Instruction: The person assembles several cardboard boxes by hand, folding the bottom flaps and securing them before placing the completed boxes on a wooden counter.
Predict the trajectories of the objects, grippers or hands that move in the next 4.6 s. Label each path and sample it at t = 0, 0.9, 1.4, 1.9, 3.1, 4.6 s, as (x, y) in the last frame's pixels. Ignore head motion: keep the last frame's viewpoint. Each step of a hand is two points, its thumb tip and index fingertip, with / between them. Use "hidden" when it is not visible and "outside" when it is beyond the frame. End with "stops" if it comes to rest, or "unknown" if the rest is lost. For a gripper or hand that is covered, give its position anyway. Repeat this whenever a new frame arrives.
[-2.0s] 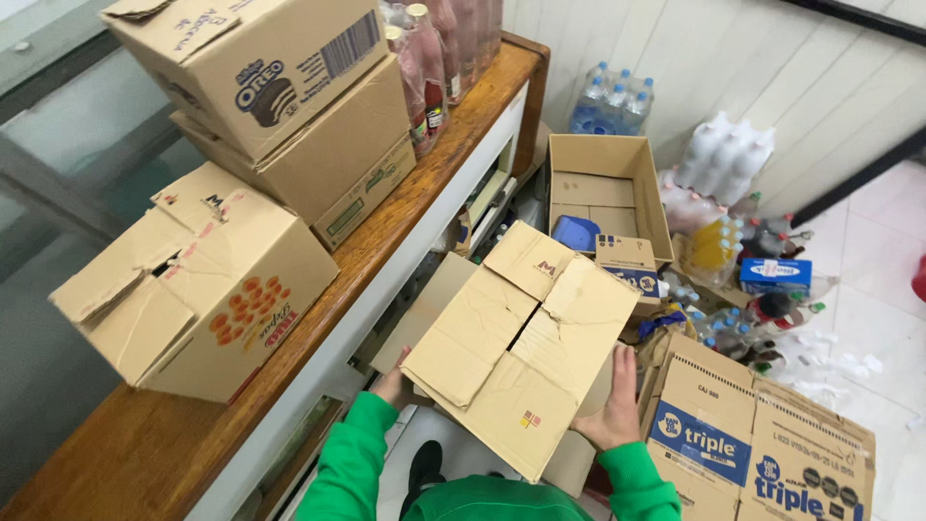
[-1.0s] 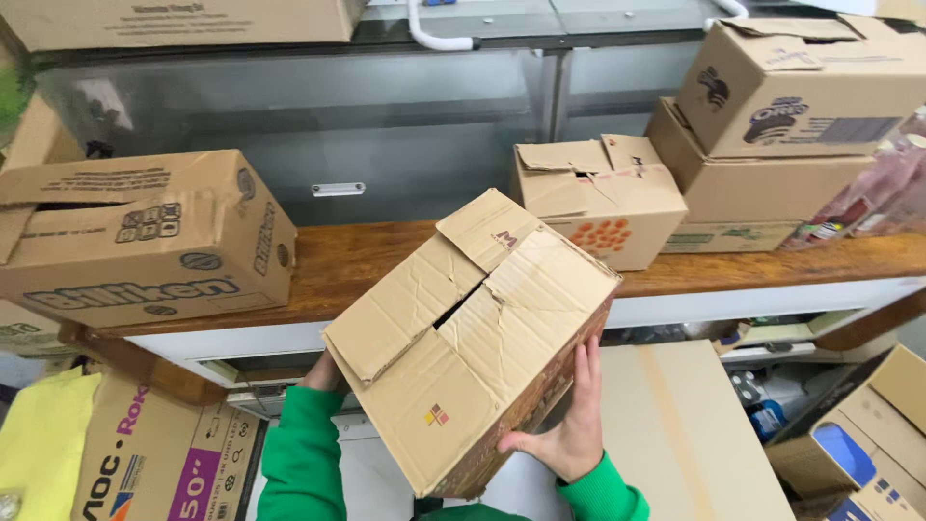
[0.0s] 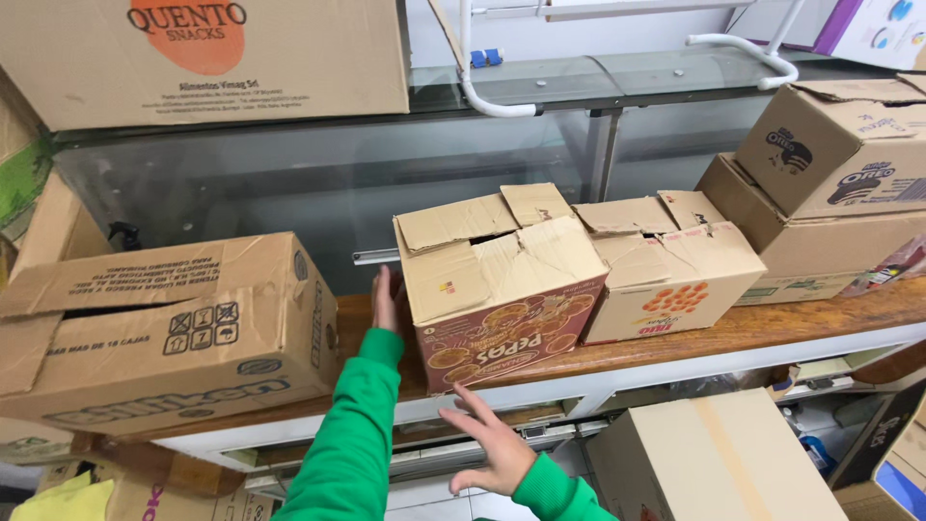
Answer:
left hand: (382, 268)/(393, 267) (404, 272)/(429, 278) (373, 332)/(388, 337) (495, 416)/(496, 448) outside outside
right hand: (451, 488)/(444, 406) (577, 396)/(571, 383) (575, 399)/(568, 386) (564, 468)/(561, 454) outside outside

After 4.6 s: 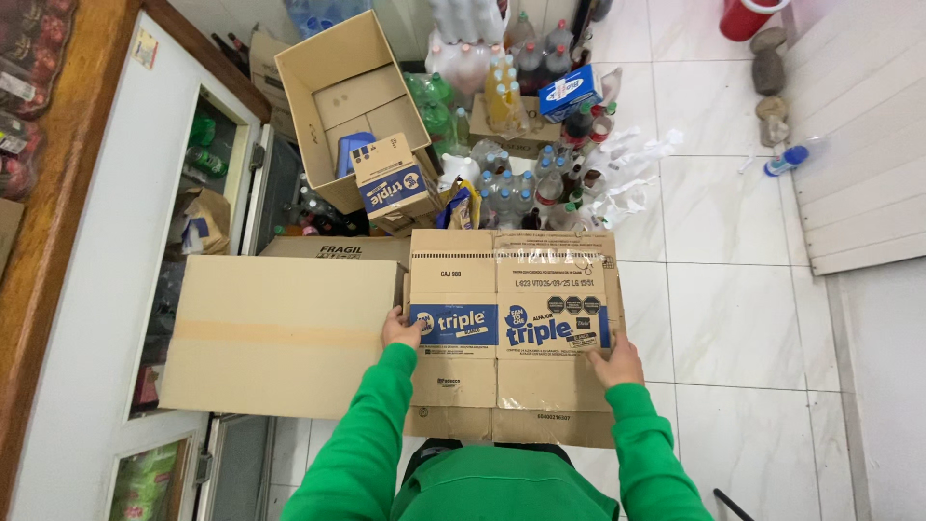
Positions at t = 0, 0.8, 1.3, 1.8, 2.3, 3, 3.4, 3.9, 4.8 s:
cardboard box with blue Triple label: (512, 324) (433, 380) (206, 437) (165, 389) (175, 349) (92, 359) (56, 382) (68, 383) (133, 344)
left hand: (428, 322)/(406, 311) (352, 375)/(343, 369) (162, 466)/(146, 453) (117, 417)/(92, 404) (148, 386)/(131, 356) (134, 367)/(149, 316) (129, 368)/(152, 320) (127, 362)/(131, 304) (184, 396)/(185, 335)
right hand: (585, 350)/(606, 331) (527, 337)/(540, 333) (349, 362)/(365, 362) (314, 334)/(317, 323) (312, 309)/(313, 286) (268, 422)/(247, 364) (148, 469)/(191, 397) (168, 498)/(207, 400) (230, 321)/(261, 291)

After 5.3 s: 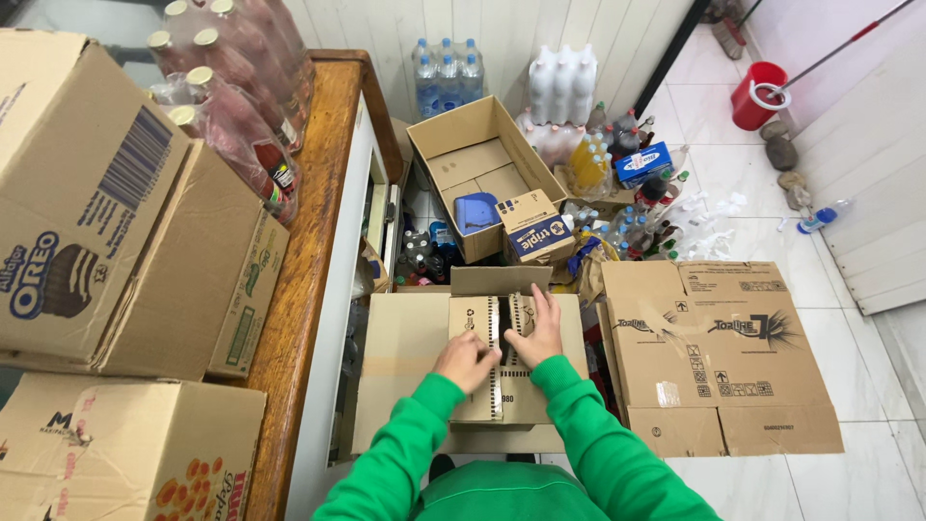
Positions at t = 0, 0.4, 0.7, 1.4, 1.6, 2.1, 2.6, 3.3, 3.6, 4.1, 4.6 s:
cardboard box with blue Triple label: (498, 350) (499, 348) (499, 355) (503, 357) (502, 359) (500, 358) (510, 288) (499, 359) stops
left hand: (500, 351)/(491, 357) (466, 258)/(473, 304) (467, 302)/(469, 301) (469, 324)/(458, 312) (474, 329)/(452, 308) (469, 331)/(448, 326) (439, 316)/(444, 303) (449, 369)/(450, 360) (471, 395)/(451, 354) (461, 390)/(450, 351) (494, 405)/(483, 366)
right hand: (509, 333)/(534, 282) (523, 328)/(542, 280) (547, 323)/(553, 284) (565, 319)/(565, 296) (537, 323)/(548, 306) (515, 329)/(552, 304) (600, 306)/(567, 304) (545, 381)/(543, 367) (571, 426)/(522, 394) (520, 383)/(529, 357) (495, 349)/(517, 327)

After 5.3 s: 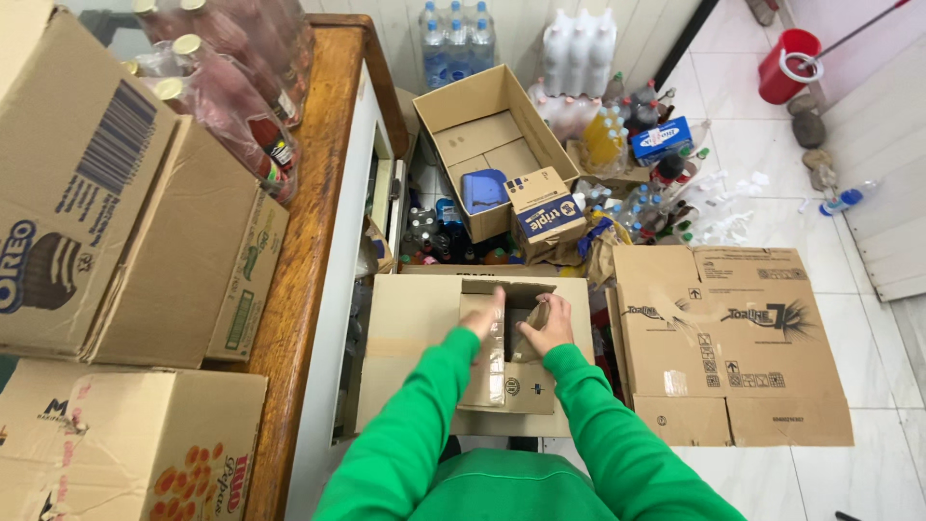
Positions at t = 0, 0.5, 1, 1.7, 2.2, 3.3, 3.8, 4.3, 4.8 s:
cardboard box with blue Triple label: (506, 347) (504, 351) (504, 357) (507, 358) (500, 346) (322, 512) outside outside outside
left hand: (517, 292)/(499, 321) (486, 314)/(475, 314) (493, 344)/(514, 330) (466, 344)/(459, 343) (442, 344)/(440, 329) outside outside outside outside
right hand: (522, 323)/(539, 297) (530, 323)/(546, 296) (533, 328)/(542, 297) (555, 333)/(554, 343) (562, 337)/(551, 314) outside/(387, 433) (266, 462)/(225, 395) (75, 422)/(14, 383) (87, 396)/(74, 360)

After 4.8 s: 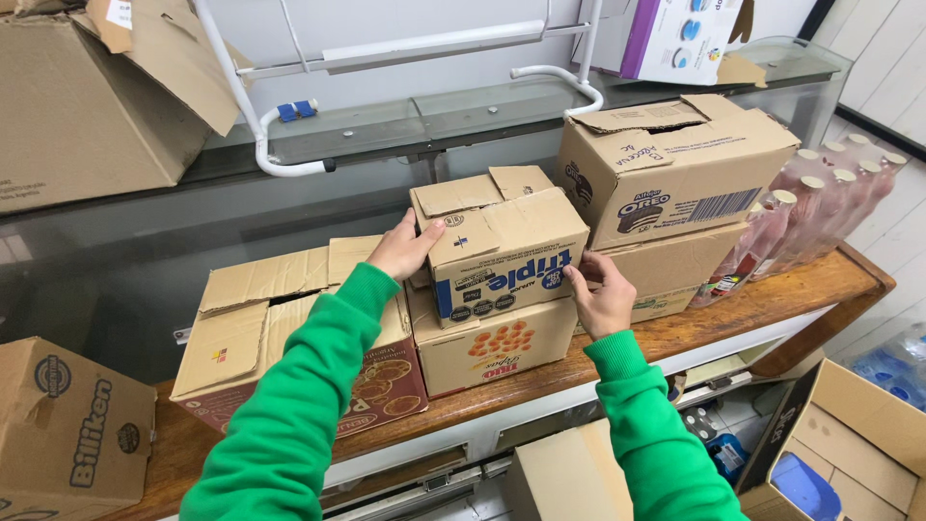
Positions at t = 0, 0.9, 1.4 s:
cardboard box with blue Triple label: (499, 243) (484, 256) hidden
left hand: (442, 221)/(412, 211) outside outside
right hand: (567, 268)/(583, 252) outside outside

